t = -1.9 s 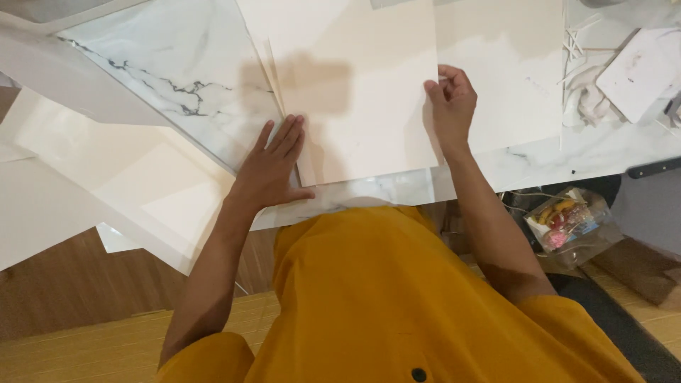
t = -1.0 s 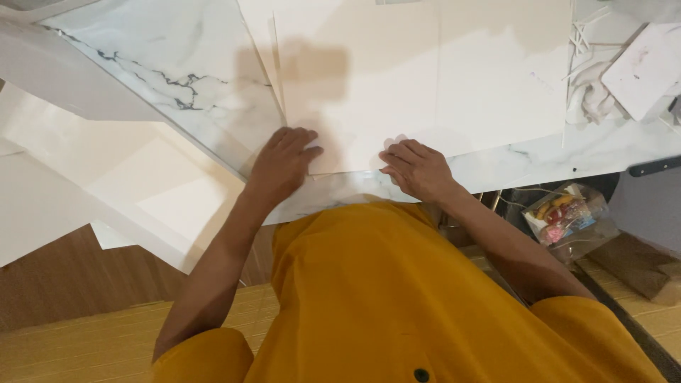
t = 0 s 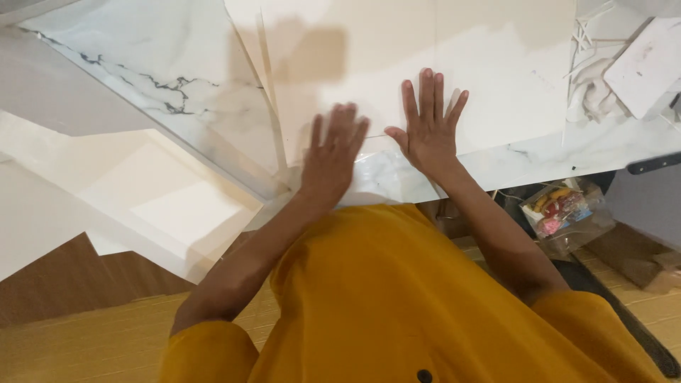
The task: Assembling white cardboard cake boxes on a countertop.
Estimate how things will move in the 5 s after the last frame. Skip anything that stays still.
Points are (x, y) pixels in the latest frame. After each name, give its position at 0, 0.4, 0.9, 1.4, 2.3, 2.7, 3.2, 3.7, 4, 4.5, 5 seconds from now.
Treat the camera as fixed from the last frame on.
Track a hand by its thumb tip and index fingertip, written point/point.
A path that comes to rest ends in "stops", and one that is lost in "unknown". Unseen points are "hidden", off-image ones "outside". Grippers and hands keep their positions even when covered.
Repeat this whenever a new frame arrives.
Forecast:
white cardboard cake box tray: (351, 77) (340, 70) (339, 61) (349, 34) (328, 25) (324, 29) (321, 26) (320, 20) (319, 13) (360, 11) (371, 18)
left hand: (337, 152)/(353, 119) (370, 150)/(371, 110) (368, 141)/(372, 105) (322, 106)/(334, 117) (297, 129)/(293, 108) (297, 125)/(284, 113) (294, 98)/(267, 66) (305, 87)/(274, 50) (303, 89)/(278, 50) (277, 72)/(296, 87) (347, 136)/(326, 111)
right hand: (385, 128)/(409, 83) (412, 161)/(417, 105) (421, 126)/(430, 101) (456, 64)/(468, 56) (376, 114)/(370, 87) (370, 111)/(365, 98) (356, 85)/(373, 42) (315, 95)/(308, 49) (377, 54)/(402, 10) (452, 16)/(440, 13) (423, 77)/(421, 86)

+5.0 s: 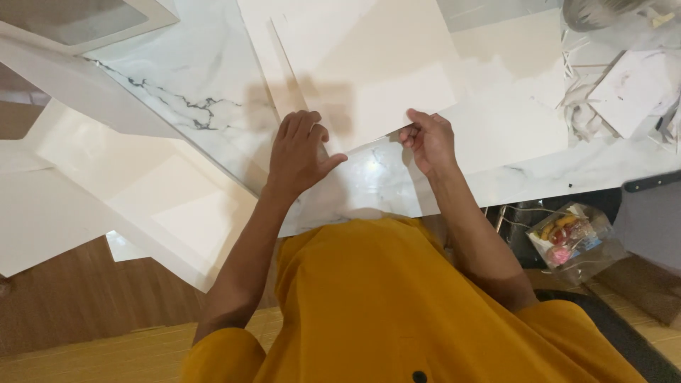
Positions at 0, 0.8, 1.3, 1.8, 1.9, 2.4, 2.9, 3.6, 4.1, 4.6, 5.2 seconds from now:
white cardboard cake box tray: (364, 62) (361, 76) (354, 79) (357, 70) (356, 67) (353, 64) (348, 62) (354, 71) (358, 78) (350, 72) (348, 71)
left hand: (343, 162)/(324, 140) (304, 128)/(293, 130) (322, 161)/(312, 138) (327, 134)/(312, 126) (327, 130)/(307, 114) (326, 129)/(304, 110) (305, 150)/(309, 141) (386, 161)/(390, 137) (393, 165)/(387, 144) (387, 135)/(381, 135) (385, 136)/(376, 140)
right hand: (413, 110)/(411, 118) (385, 158)/(388, 125) (380, 152)/(380, 138) (383, 131)/(386, 130) (380, 125)/(395, 111) (389, 135)/(403, 86) (406, 121)/(403, 124) (394, 135)/(401, 114) (406, 139)/(405, 126) (406, 137)/(399, 138) (398, 137)/(384, 141)

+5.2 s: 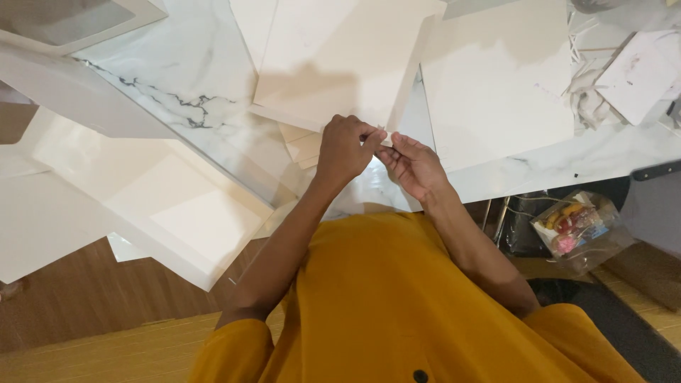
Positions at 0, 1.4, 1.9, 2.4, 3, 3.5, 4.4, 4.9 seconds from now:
white cardboard cake box tray: (346, 66) (314, 86) (335, 123) (323, 158) (330, 165) (331, 167) (321, 160) (327, 101)
left hand: (384, 133)/(376, 137) (388, 145)/(379, 134) (395, 184)/(388, 179) (383, 65)/(358, 91) (373, 121)/(375, 117) (381, 131)/(380, 124) (383, 123)/(379, 118) (334, 94)/(295, 53)
right hand: (398, 133)/(384, 137) (391, 143)/(395, 130) (408, 84)/(410, 64) (389, 114)/(381, 107) (399, 108)/(398, 108) (401, 121)/(397, 123) (396, 127)/(403, 125) (424, 100)/(432, 79)

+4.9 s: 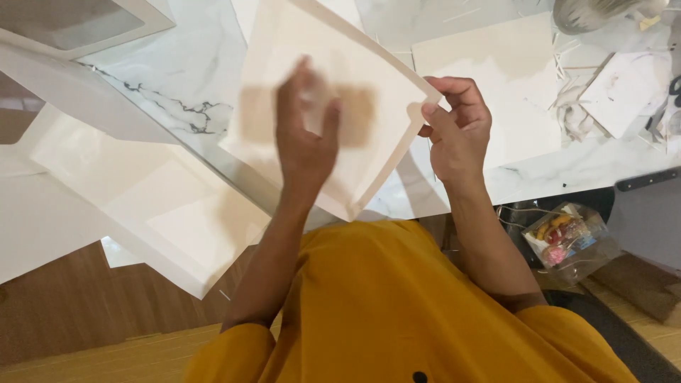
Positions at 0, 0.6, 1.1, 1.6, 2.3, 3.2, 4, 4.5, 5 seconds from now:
white cardboard cake box tray: (330, 106) (340, 158) (354, 157) (374, 145) (375, 141) (378, 145) (394, 145) (404, 136) (404, 127)
left hand: (338, 99)/(303, 58) (332, 81)/(341, 73) (388, 93)/(373, 87) (387, 86)/(377, 80) (343, 91)/(340, 83) (333, 98)/(350, 99) (359, 119)/(363, 116) (369, 120)/(370, 117) (369, 110)/(371, 107)
right hand: (425, 107)/(433, 86) (387, 135)/(392, 95) (412, 101)/(417, 80) (432, 66)/(430, 59) (418, 54)/(407, 52) (375, 108)/(379, 93) (373, 121)/(380, 119) (391, 112)/(388, 123) (390, 103)/(385, 111)

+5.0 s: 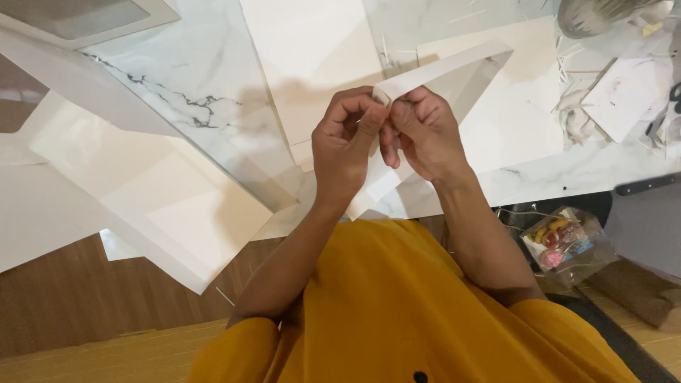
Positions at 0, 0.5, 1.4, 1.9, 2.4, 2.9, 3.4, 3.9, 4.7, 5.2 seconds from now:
white cardboard cake box tray: (413, 128) (415, 128) (424, 158) (403, 142) (387, 152) (387, 164) (392, 172) (392, 161) (364, 168) (355, 167)
left hand: (379, 109)/(380, 107) (371, 109)/(378, 106) (381, 109)/(368, 67) (379, 161)/(357, 152) (378, 148)/(364, 109) (393, 112)/(391, 87) (411, 152)/(417, 141) (399, 110)/(384, 100) (400, 134)/(390, 113) (403, 148)/(401, 132)
right hand: (399, 103)/(393, 111) (382, 103)/(382, 117) (413, 90)/(407, 62) (455, 76)/(451, 62) (383, 124)/(376, 107) (425, 99)/(412, 81) (443, 91)/(430, 92) (454, 104)/(451, 104) (436, 118)/(435, 108) (432, 133)/(425, 125)

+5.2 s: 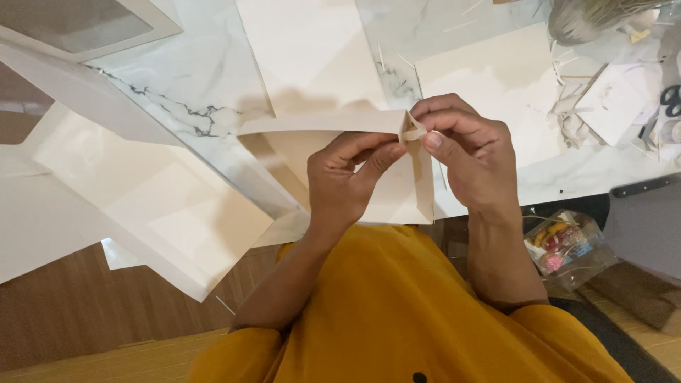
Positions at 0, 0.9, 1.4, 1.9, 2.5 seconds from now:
white cardboard cake box tray: (351, 170) (360, 169) (350, 122) (345, 172) (402, 167)
left hand: (398, 150)/(396, 135) (392, 147)/(391, 142) (398, 153)/(400, 156) (374, 132)/(364, 151) (367, 118)/(350, 58)
right hand: (425, 136)/(419, 128) (404, 160)/(411, 147) (378, 165)/(384, 124) (394, 148)/(404, 131) (469, 105)/(477, 96)

